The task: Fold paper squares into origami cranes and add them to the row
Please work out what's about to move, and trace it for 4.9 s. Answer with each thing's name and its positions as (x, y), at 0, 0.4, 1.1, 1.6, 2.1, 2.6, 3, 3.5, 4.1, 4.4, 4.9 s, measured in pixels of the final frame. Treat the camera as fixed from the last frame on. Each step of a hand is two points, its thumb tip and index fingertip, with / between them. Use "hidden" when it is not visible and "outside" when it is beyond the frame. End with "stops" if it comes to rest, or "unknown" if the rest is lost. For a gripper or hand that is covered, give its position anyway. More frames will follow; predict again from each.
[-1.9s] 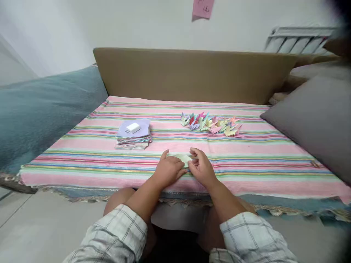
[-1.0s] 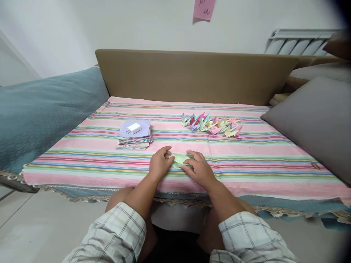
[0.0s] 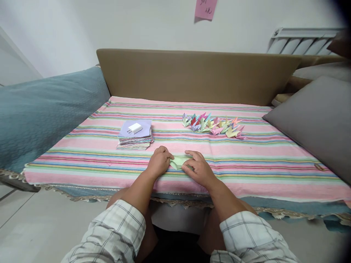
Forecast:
left hand: (168, 157)/(174, 159) (177, 171)/(177, 165) (172, 170)/(175, 167) (173, 172)/(175, 169) (170, 167)/(170, 167) (174, 165)/(177, 164) (172, 164)/(176, 164) (173, 166)/(179, 165) (179, 169)/(179, 171) (181, 169)/(179, 171) (176, 164)/(175, 166)
right hand: (183, 167)/(183, 168) (183, 167)/(181, 167) (181, 169)/(177, 169) (183, 171)/(175, 170) (183, 171)/(175, 169) (184, 171)/(177, 170) (183, 172)/(175, 169) (183, 173)/(174, 170) (190, 170)/(184, 170) (193, 171)/(186, 164) (186, 168)/(186, 171)

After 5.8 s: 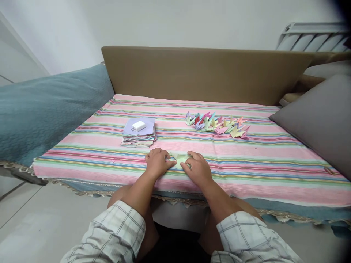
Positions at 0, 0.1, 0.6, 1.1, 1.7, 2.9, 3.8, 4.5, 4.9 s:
light green folded paper: (180, 159) (180, 159) (179, 160) (180, 159) (183, 160) (183, 162) (186, 163) (187, 161) (186, 160)
left hand: (175, 162)/(169, 159) (173, 160)/(168, 158) (171, 158)/(167, 157) (173, 168)/(178, 164) (177, 179)/(183, 169) (178, 180)/(184, 170) (179, 181)/(186, 168) (181, 169)/(185, 164) (182, 168)/(184, 162)
right hand: (182, 163)/(185, 166) (182, 163)/(185, 167) (182, 163)/(184, 167) (182, 164)/(185, 167) (189, 165)/(188, 167) (190, 167)/(191, 170) (196, 170)/(195, 168) (197, 160)/(197, 162) (191, 165)/(191, 168)

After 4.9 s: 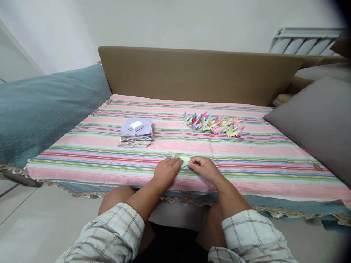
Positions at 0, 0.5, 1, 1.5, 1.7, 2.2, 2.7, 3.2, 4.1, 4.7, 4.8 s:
right hand: (189, 164)/(189, 167) (188, 161)/(191, 166) (188, 163)/(191, 167) (188, 165)/(191, 167) (189, 166)/(192, 168) (188, 166)/(190, 164) (189, 164)/(189, 158) stops

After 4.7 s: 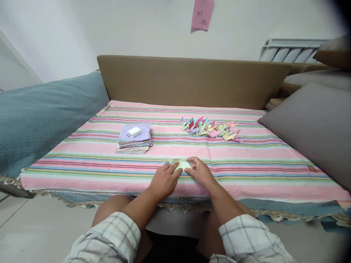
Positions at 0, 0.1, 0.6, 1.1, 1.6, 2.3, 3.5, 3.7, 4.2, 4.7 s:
left hand: (177, 176)/(182, 170) (177, 176)/(182, 170) (177, 176)/(182, 170) (178, 177)/(184, 171) (177, 178)/(183, 171) (177, 177)/(183, 170) (174, 184)/(177, 171) (174, 184)/(176, 171) (171, 177)/(170, 170) (172, 173)/(177, 169)
right hand: (186, 169)/(187, 161) (186, 169)/(187, 161) (186, 169)/(187, 161) (186, 170)/(187, 162) (188, 168)/(188, 162) (187, 167)/(188, 162) (187, 169)/(188, 164) (187, 169)/(187, 164) (186, 168)/(187, 165) (187, 168)/(181, 175)

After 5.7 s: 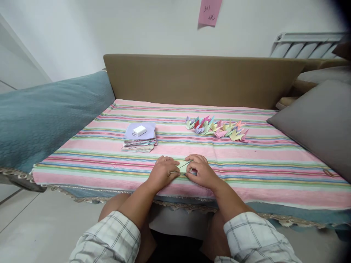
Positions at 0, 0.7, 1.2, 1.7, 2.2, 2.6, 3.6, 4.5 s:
right hand: (188, 174)/(188, 173) (188, 173)/(184, 172) (188, 172)/(183, 172) (185, 172)/(183, 168) (184, 172)/(183, 167) (185, 173)/(183, 169) (193, 169)/(188, 170) (182, 168)/(185, 169)

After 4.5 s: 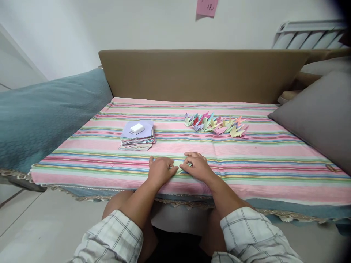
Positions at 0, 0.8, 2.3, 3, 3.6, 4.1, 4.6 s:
left hand: (177, 168)/(172, 172) (176, 168)/(172, 172) (171, 169)/(167, 172) (171, 171)/(168, 173) (171, 171)/(174, 165) (170, 172)/(172, 164) (170, 172)/(169, 170)
right hand: (181, 165)/(184, 166) (180, 165)/(183, 165) (179, 167)/(183, 166) (179, 167)/(181, 169) (177, 167)/(181, 169) (178, 168)/(181, 169) (177, 168)/(177, 168)

